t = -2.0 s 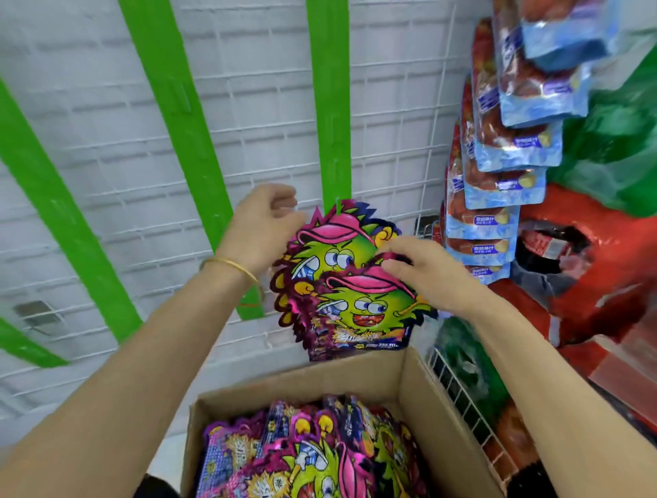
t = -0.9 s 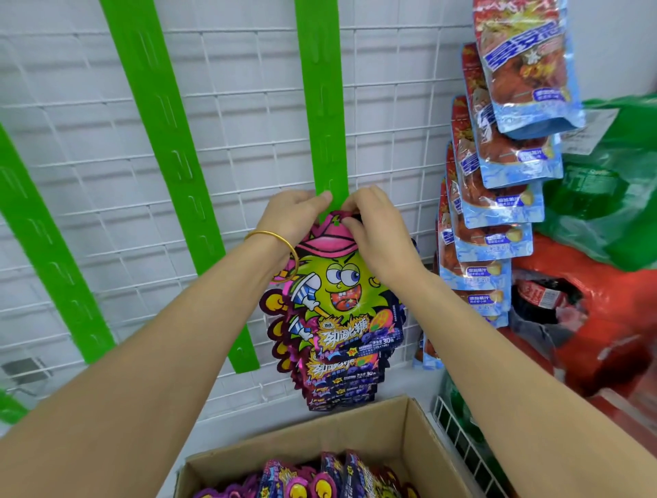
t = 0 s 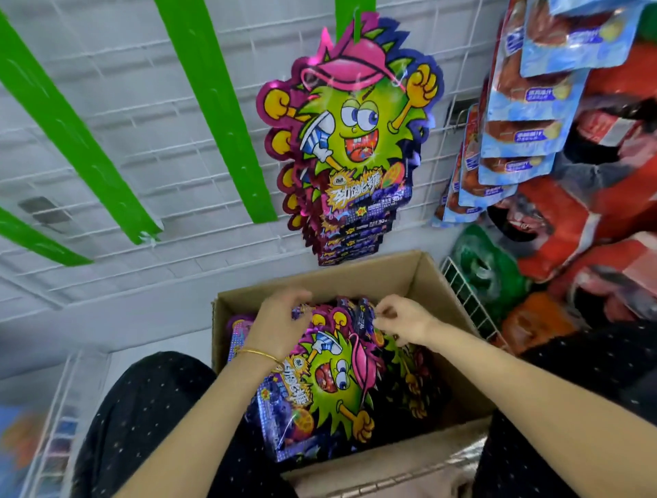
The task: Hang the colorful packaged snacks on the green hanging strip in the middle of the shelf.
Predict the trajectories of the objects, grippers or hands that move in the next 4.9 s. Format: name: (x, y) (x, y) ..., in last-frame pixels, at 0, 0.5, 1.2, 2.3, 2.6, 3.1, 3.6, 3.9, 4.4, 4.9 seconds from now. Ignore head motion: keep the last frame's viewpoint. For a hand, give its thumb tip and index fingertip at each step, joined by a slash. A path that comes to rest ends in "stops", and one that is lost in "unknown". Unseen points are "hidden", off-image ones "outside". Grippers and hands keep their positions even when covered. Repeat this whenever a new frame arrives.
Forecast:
pink and blue cartoon candy bag: (320, 382) (317, 386) (326, 353) (382, 75) (371, 52) (364, 94) (372, 169) stops
pink and blue cartoon candy bag: hidden hidden hidden hidden hidden hidden (379, 325) (367, 322) (384, 306) (364, 327)
left hand: (312, 310)/(312, 292) (298, 354)/(283, 335) (295, 308)/(293, 302) outside outside outside (330, 262)/(340, 234) (315, 297)/(322, 275) (322, 283)/(325, 310) (332, 326)/(332, 331)
right hand: (371, 320)/(375, 313) (354, 327)/(357, 318) (378, 295)/(379, 314) outside outside outside (394, 296)/(395, 293) (352, 340)/(372, 310) (380, 281)/(392, 301) (405, 283)/(409, 288)

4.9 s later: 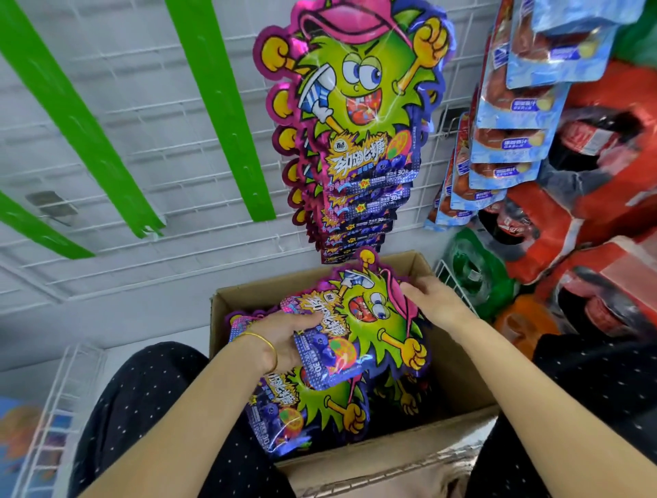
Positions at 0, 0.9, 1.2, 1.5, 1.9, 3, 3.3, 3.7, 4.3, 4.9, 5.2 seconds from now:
pink and blue cartoon candy bag: (357, 323) (390, 130) (380, 30) (378, 4) (373, 47) (370, 143) stops
pink and blue cartoon candy bag: hidden hidden hidden hidden hidden (364, 324) (368, 323) (402, 321) (337, 325) (355, 285) (379, 203)
left hand: (327, 322)/(327, 327) outside outside outside outside (275, 291)/(278, 270) (276, 292)/(280, 272) (291, 291)/(295, 275) (330, 324)/(331, 328) (317, 298)/(321, 275) (284, 26)/(285, 13)
right hand: (397, 282)/(402, 288) (411, 46)/(409, 34) outside outside outside (342, 317)/(368, 319) (337, 321)/(365, 332) (392, 294)/(396, 313) (357, 326)/(344, 323) (395, 237)/(386, 233) (421, 95)/(417, 98)

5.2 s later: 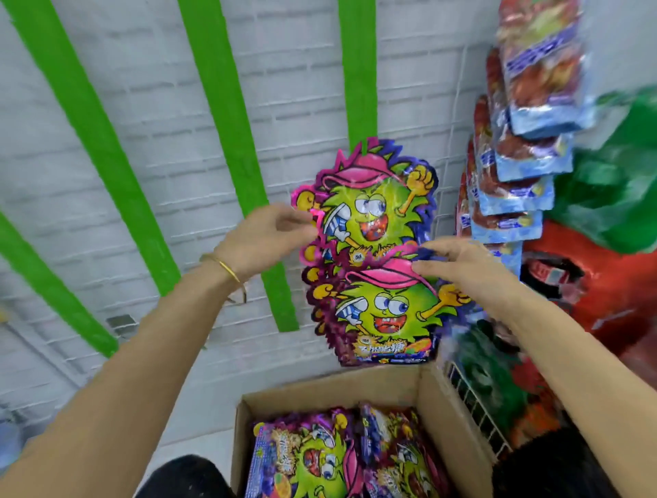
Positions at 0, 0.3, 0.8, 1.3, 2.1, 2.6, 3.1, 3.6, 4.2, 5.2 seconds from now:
pink and blue cartoon candy bag: (388, 308) (386, 226) (368, 182) (367, 207) (365, 201) (370, 202) (378, 260) stops
pink and blue cartoon candy bag: (398, 457) (398, 457) (398, 457) (398, 457) (398, 457) (398, 457) (398, 457) (394, 465) (392, 462) (386, 384)
left hand: (316, 229)/(317, 219) (339, 91)/(335, 81) (352, 68)/(344, 84) (350, 82)/(346, 101) (328, 151)/(330, 111) (330, 174)/(322, 128) (322, 246)/(319, 210) (320, 423)/(322, 394) (335, 419)/(337, 397) (331, 365)/(337, 336)
right hand: (409, 265)/(407, 264) (402, 144)/(406, 144) (372, 74)/(383, 86) (370, 114)/(396, 129) (407, 143)/(426, 117) (409, 257)/(412, 254) (413, 299)/(419, 286) (368, 488)/(392, 447) (414, 444)/(420, 450) (407, 316)/(401, 318)

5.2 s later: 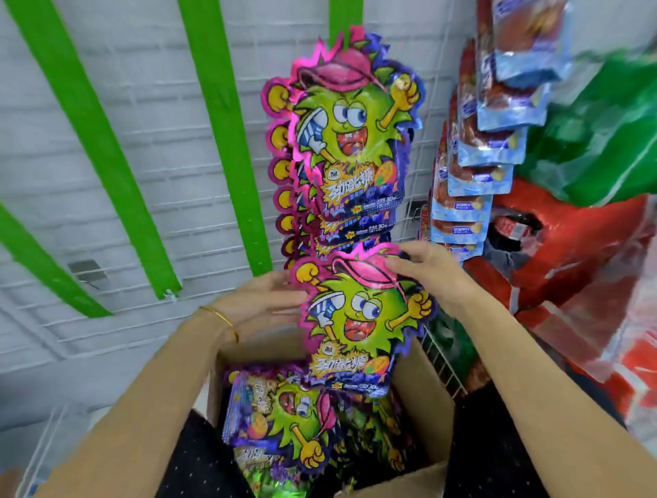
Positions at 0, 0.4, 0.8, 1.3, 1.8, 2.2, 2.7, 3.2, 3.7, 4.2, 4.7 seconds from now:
pink and blue cartoon candy bag: (361, 318) (386, 74) outside outside (365, 39) (352, 41) (353, 91) stops
pink and blue cartoon candy bag: hidden hidden hidden hidden hidden hidden (359, 393) (354, 387) (348, 364) (346, 375) (347, 302)
left hand: (309, 305)/(315, 280) outside outside outside outside (290, 140)/(296, 96) (289, 355)/(296, 335) (260, 355)/(270, 329) (305, 333)/(317, 362) (318, 380)/(323, 375) (290, 325)/(297, 311)
right hand: (383, 261)/(378, 263) (390, 73)/(390, 79) outside outside (354, 7)/outside (397, 115)/(400, 92) (356, 386)/(367, 373) (335, 386)/(349, 376) (358, 343)/(352, 349) (388, 341)/(388, 343) (401, 270)/(392, 268)

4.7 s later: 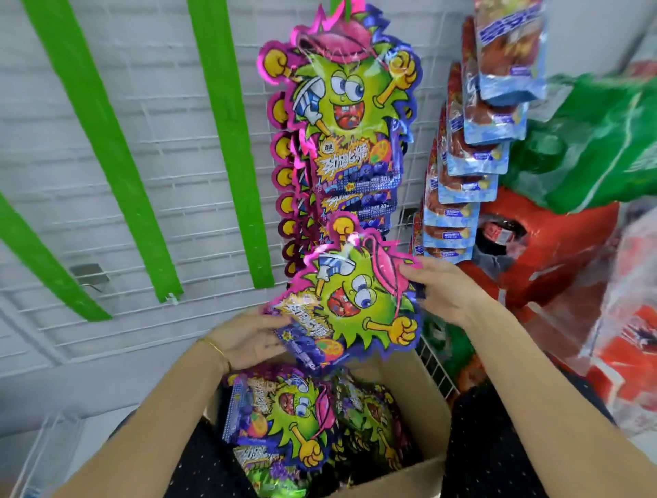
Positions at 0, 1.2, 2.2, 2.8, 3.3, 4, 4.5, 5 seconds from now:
pink and blue cartoon candy bag: (347, 300) outside outside (374, 4) stops
pink and blue cartoon candy bag: (282, 413) (282, 413) (282, 413) (282, 413) (283, 414) (291, 380) (334, 332) (350, 234)
left hand: (292, 324)/(298, 310) outside (286, 28)/outside (219, 357)/(229, 333) (234, 352)/(242, 331) (237, 350)/(245, 329) (319, 308)/(316, 278) (337, 181)/(329, 185)
right hand: (397, 270)/(389, 268) outside (377, 17)/outside (310, 392)/(323, 398) (318, 417)/(349, 397) (325, 378)/(329, 369) (331, 301)/(330, 303) (362, 166)/(362, 159)

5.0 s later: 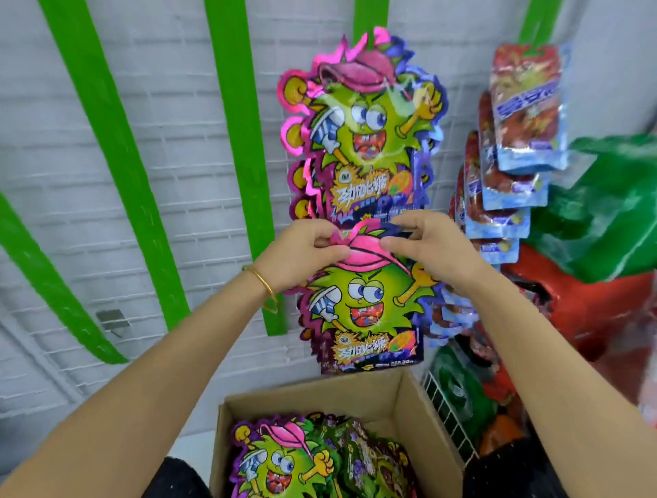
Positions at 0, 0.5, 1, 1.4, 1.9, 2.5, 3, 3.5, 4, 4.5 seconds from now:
pink and blue cartoon candy bag: (364, 300) (374, 124) (375, 90) (378, 103) (370, 121) (368, 256) (368, 256) (368, 256) hidden hidden
green and purple cartoon candy bag: (279, 467) (279, 467) (279, 467) (279, 467) (279, 467) (279, 467) (279, 467) outside outside (251, 377)
open cardboard box: (337, 442) (337, 442) (337, 442) (337, 442) (337, 442) (337, 442) (327, 495) outside outside outside
left hand: (353, 251)/(344, 256) outside outside outside (338, 9)/outside (248, 414)/(246, 389) (221, 490)/(217, 464) outside/(166, 494) (186, 476)/(168, 433) (243, 350)/(236, 344)
right hand: (378, 238)/(378, 229) (399, 21)/(403, 9) outside outside (391, 7)/(406, 3) (365, 380)/(358, 373) (341, 436)/(340, 434) (268, 491)/(295, 449) (248, 473)/(244, 465) (290, 352)/(288, 350)

